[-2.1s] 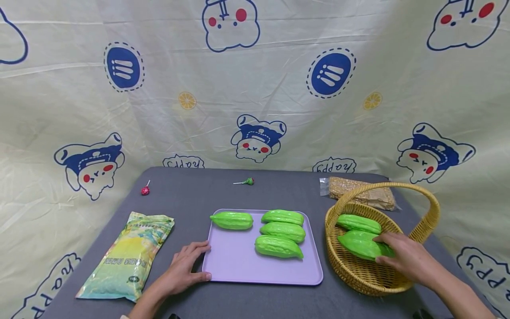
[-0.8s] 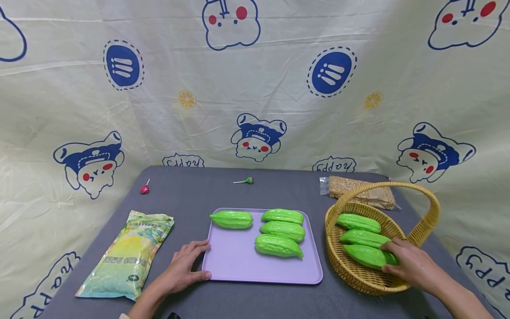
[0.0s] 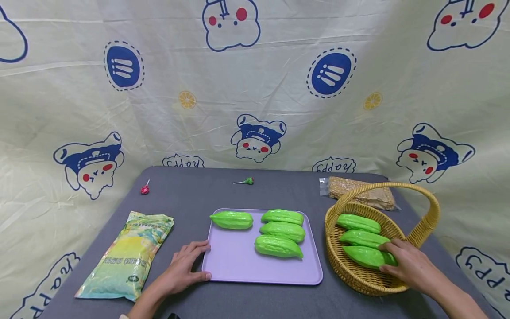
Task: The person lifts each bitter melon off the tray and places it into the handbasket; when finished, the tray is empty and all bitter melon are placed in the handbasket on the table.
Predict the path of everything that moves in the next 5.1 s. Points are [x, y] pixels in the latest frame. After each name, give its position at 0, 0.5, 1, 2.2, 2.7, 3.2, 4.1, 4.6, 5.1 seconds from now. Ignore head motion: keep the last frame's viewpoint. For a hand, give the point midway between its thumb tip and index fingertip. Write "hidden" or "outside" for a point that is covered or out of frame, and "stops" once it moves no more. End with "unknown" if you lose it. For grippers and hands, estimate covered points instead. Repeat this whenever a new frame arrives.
right hand: [384, 259] [383, 257] [376, 250] [317, 242] [287, 236] [268, 231] [250, 224] [247, 221] [247, 219]

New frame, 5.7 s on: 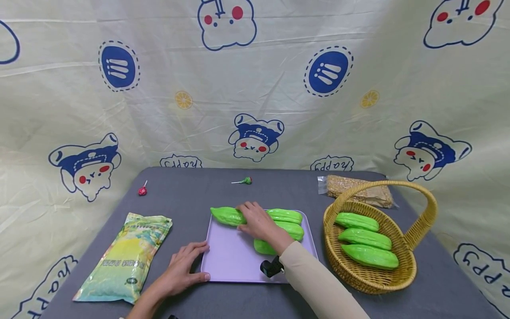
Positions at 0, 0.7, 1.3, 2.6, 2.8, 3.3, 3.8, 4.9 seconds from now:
green bitter melon: [231, 216] [229, 222] [227, 229] [237, 232] [245, 234] [274, 236] [307, 244] [364, 255]
right hand: [246, 216] [245, 221] [244, 228] [255, 229] [263, 231] [290, 236] [323, 244] [377, 257]

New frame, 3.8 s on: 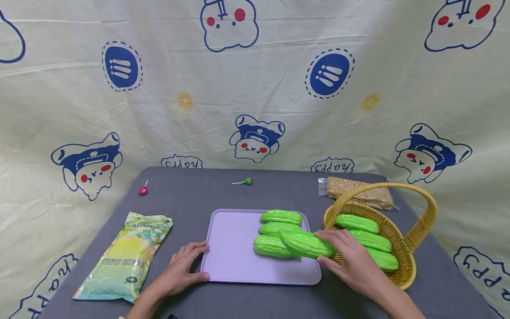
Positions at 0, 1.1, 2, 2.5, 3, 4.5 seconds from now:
green bitter melon: [307, 245] [363, 256] [364, 267] stops
right hand: [323, 245] [377, 258] [380, 269] stops

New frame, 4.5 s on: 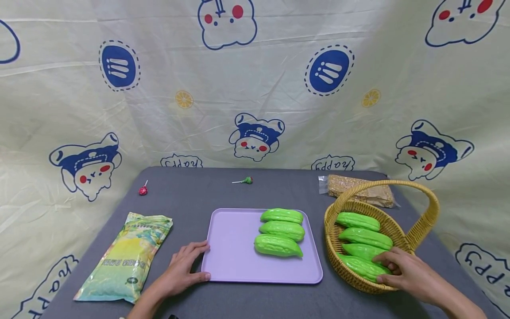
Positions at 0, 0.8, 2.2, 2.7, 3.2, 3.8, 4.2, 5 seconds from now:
green bitter melon: [278, 245] [278, 245] [278, 245] [277, 246] [277, 249] [276, 256] [275, 258] [275, 266]
right hand: [378, 266] [347, 250] [294, 236] [293, 232] [292, 240] [289, 253] [289, 252] [289, 258]

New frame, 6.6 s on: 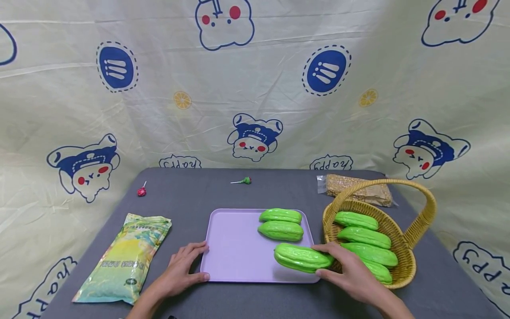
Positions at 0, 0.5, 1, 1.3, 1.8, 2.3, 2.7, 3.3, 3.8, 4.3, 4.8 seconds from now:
green bitter melon: [304, 258] [335, 251] [358, 245] [365, 242] [361, 231] [356, 226] [352, 226] [346, 230] [340, 231] stops
right hand: [320, 257] [351, 254] [372, 249] [377, 244] [374, 235] [367, 229] [361, 227] [354, 231] [349, 234] stops

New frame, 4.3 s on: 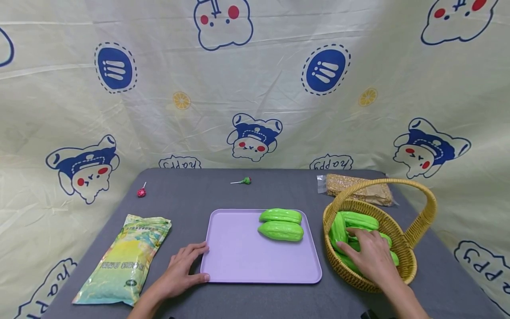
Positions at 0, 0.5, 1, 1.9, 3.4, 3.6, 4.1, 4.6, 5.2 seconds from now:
right hand: [348, 234] [348, 235] [346, 231] [313, 232] [292, 228] [291, 228] [289, 231] [289, 233] [299, 234]

